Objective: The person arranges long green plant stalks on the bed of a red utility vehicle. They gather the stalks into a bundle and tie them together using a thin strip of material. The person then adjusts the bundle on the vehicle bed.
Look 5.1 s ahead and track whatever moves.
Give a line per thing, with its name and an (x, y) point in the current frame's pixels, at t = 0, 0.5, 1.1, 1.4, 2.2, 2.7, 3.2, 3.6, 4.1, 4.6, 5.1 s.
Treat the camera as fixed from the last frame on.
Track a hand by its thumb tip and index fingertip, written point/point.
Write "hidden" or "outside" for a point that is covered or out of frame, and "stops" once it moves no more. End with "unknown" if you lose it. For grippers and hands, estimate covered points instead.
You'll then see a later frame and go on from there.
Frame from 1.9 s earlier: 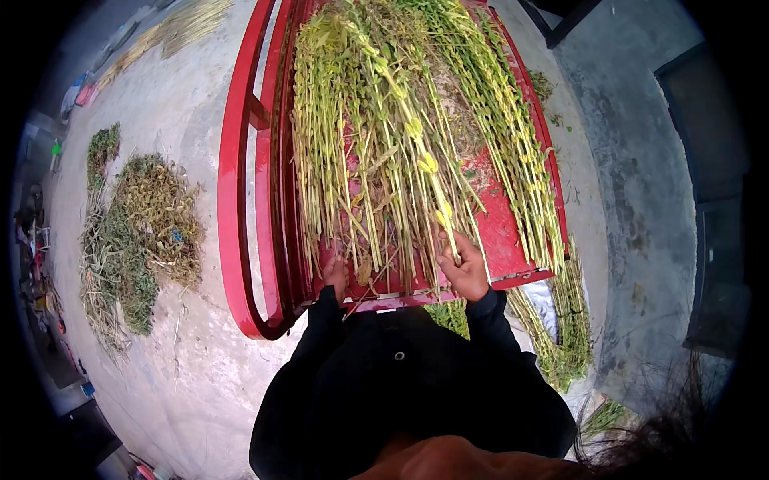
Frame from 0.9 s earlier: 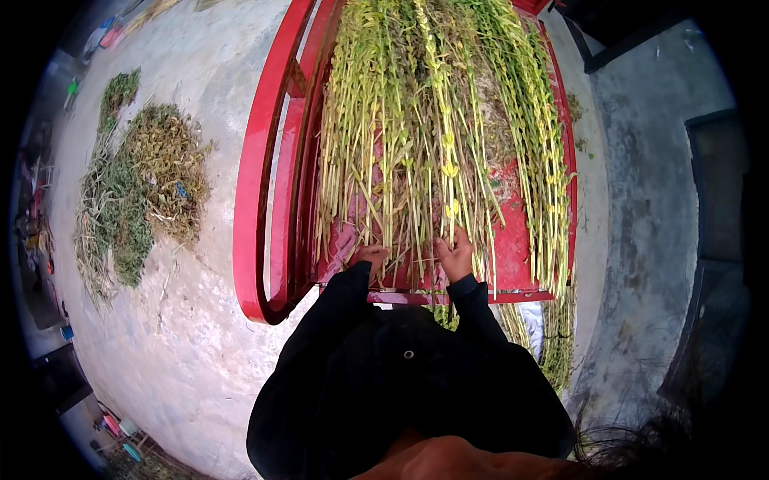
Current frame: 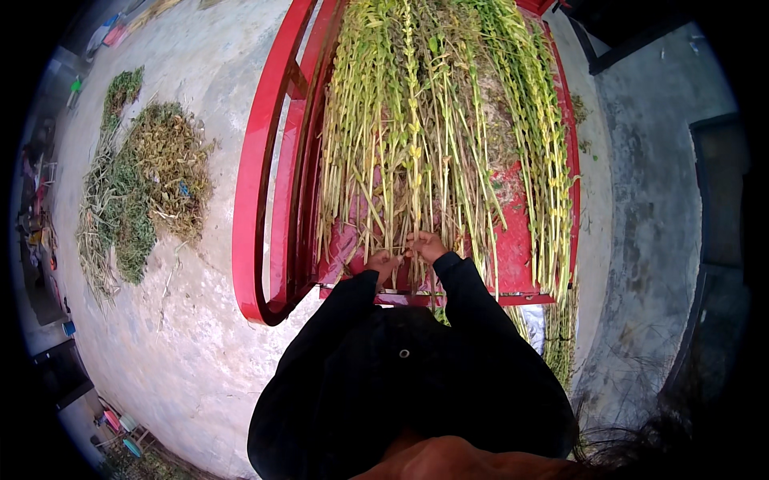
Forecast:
long stalk with yellow pods: (415, 118) (413, 128) (413, 134) (416, 137) (425, 140) (472, 130) (547, 160) (546, 178) (552, 157) (538, 149) (537, 158)
left hand: (401, 257)/(393, 262) (402, 254)/(408, 248) (409, 248)/(415, 243) (408, 249)/(413, 244) (403, 257)/(407, 256) (400, 257)/(393, 250) (391, 259)/(389, 258) (374, 266)/(376, 269) (369, 266)/(368, 271) (335, 227)/(330, 223) (350, 196)/(353, 205)
right hand: (410, 242)/(408, 238) (409, 272)/(424, 274) (417, 278)/(428, 277) (417, 279)/(429, 280) (422, 272)/(424, 259) (472, 268)/(469, 264) (540, 275)/(541, 274) (536, 276)/(539, 277) (544, 274)/(544, 276) (531, 273)/(529, 277) (522, 281)/(522, 284)

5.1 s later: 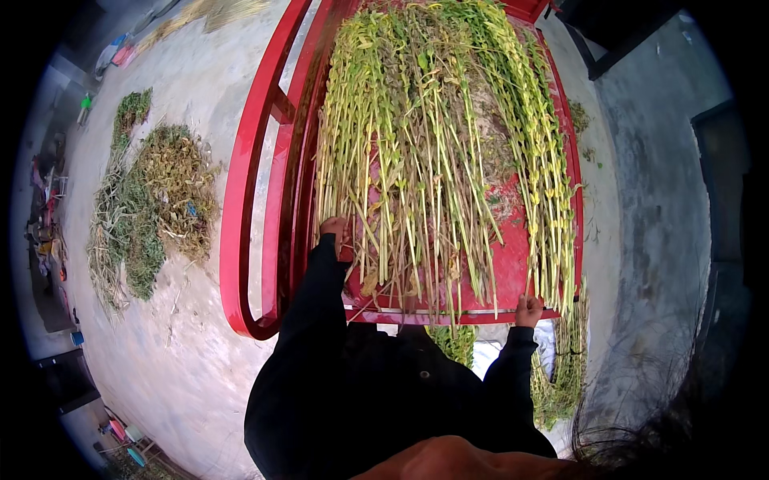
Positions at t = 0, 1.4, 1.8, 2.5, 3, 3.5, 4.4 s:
thin green pod stalk: hidden (324, 135) (329, 138) (332, 138) (476, 151) (467, 145) (383, 136)
left hand: (344, 215)/(346, 224) (331, 234)/(323, 229) (333, 228)/(327, 225) (334, 227)/(323, 219) (399, 241)/(391, 225) (398, 244)/(395, 232) (376, 244)/(376, 233)
right hand: (522, 295)/(522, 297) (509, 292)/(509, 293) (509, 293)/(510, 294) (505, 293)/(505, 294) (501, 292)/(502, 293) stops

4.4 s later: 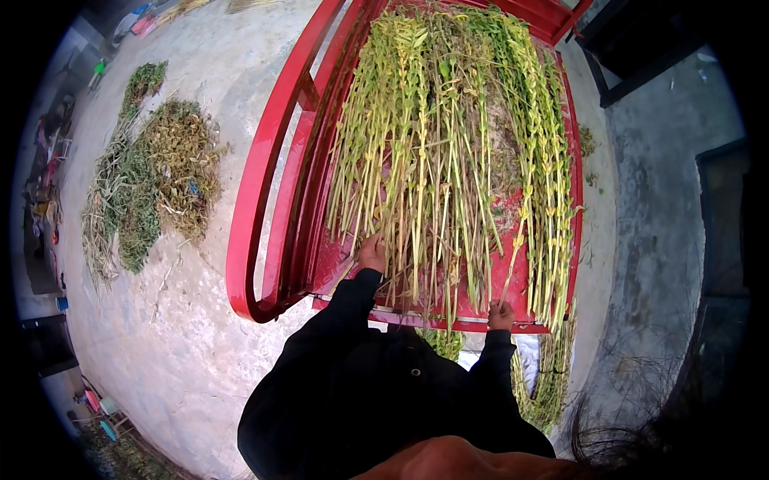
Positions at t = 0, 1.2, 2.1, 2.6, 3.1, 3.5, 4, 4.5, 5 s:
long stalk with yellow pods: (527, 180) (522, 177) (532, 194) (525, 199) (520, 194) (509, 191) (514, 188) (513, 163) (436, 136)
left hand: (381, 243)/(381, 232) (412, 251)/(414, 240) (473, 269)/(468, 260) (298, 201)/(296, 193) (233, 170)/(225, 170) (237, 171)/(226, 176) (242, 171)/(230, 177) (248, 172)/(237, 181) (245, 178)/(236, 190)
right hand: (492, 302)/(493, 303) (467, 287)/(465, 287) (471, 292)/(468, 294) (465, 295)/(463, 301) (456, 292)/(456, 300) (453, 292)/(456, 295) (460, 283)/(458, 284) (470, 270)/(463, 278) (430, 257)/(428, 263)

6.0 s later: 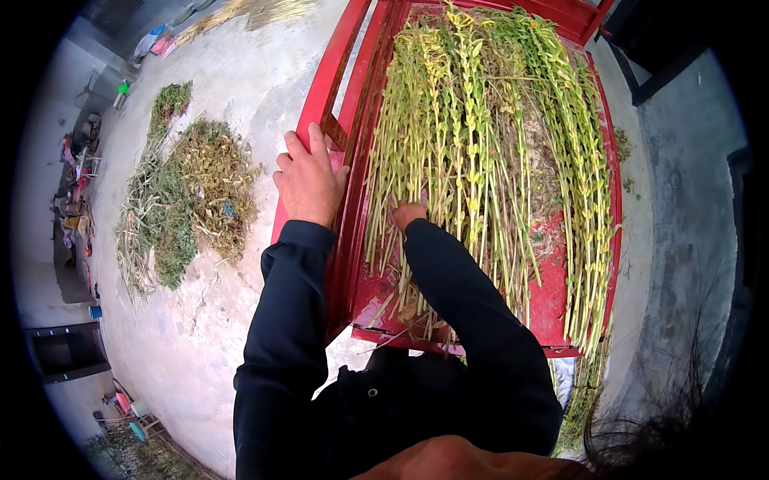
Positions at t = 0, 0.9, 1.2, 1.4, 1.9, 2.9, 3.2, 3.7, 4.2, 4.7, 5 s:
bunch of green stalks: (408, 138) (412, 142) (423, 140) (434, 134) (407, 148) (423, 149) (416, 153) (425, 156) (444, 152) (446, 153) (414, 159)
left hand: (337, 169)/(311, 127) (346, 164)/(318, 123) (346, 162)/(317, 122) (342, 162)/(314, 123) (337, 165)/(308, 127) (348, 160)/(319, 123) stops
right hand: (402, 218)/(400, 211) (374, 216)/(392, 198) (413, 198)/(422, 187) (443, 194)/(443, 186) (388, 213)/(407, 206) (430, 209)/(433, 210) (400, 227)/(416, 209) (430, 218)/(450, 202) (483, 199)/(475, 205) (483, 210)/(470, 203) (416, 238)/(430, 211)

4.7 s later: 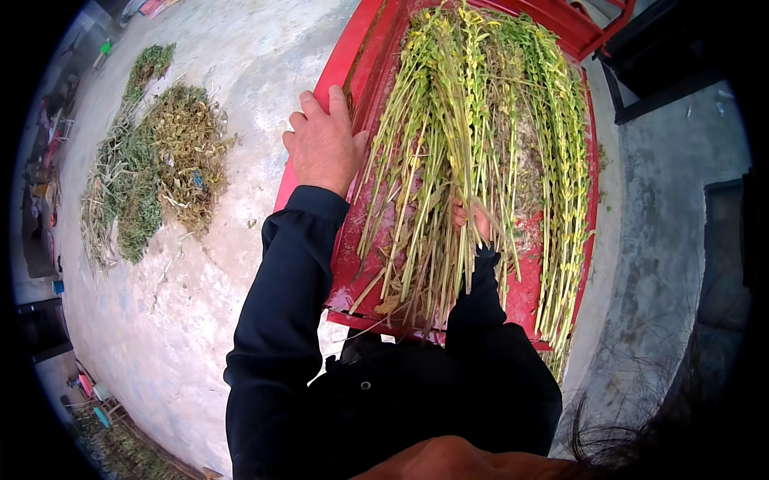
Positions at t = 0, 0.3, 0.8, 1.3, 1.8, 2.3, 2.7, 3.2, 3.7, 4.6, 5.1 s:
bunch of green stalks: (454, 142) (417, 143) (429, 146) (429, 146) (429, 146) (416, 152) (416, 142) (411, 140) stops
right hand: (471, 201)/(459, 193) (399, 224)/(414, 198) (427, 234)/(444, 214) (417, 239)/(425, 223) (374, 231)/(372, 213) (396, 231)/(397, 226) (373, 211)/(385, 216) (375, 211)/(382, 213) (384, 210)/(384, 207) (373, 217)/(379, 216) (378, 173)/(384, 152)

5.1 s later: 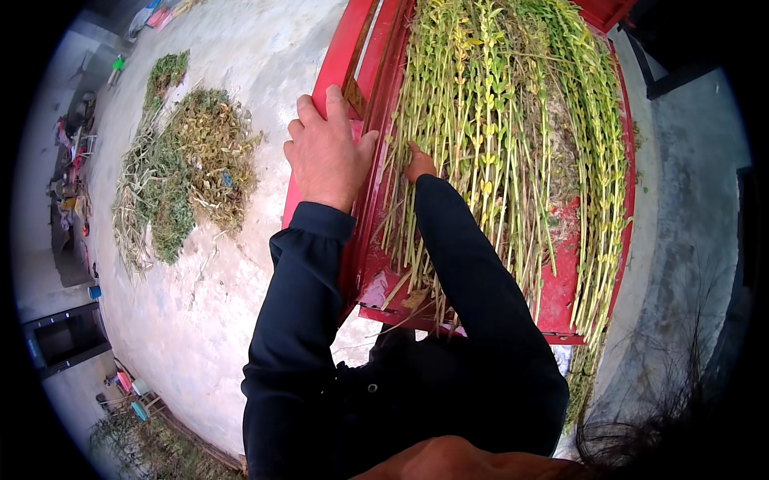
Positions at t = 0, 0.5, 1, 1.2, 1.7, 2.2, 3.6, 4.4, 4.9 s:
long stalk with yellow pods: (489, 130) (489, 130) (489, 130) (489, 130) (497, 132) (509, 146) (517, 281) stops
left hand: (366, 135)/(332, 92) (364, 135)/(329, 92) (362, 132)/(328, 89) (361, 131)/(329, 87) (358, 129)/(328, 83) (360, 128)/(326, 85) (358, 114)/(336, 67) (455, 268)/(467, 252) (465, 314)/(470, 298)
right hand: (405, 164)/(410, 141) (404, 167)/(399, 160) (456, 215)/(460, 206) (483, 223)/(499, 210) (481, 225)/(492, 214) (497, 220)/(495, 224) (444, 395)/(446, 395) (419, 418)/(418, 417) (412, 427)/(409, 427)

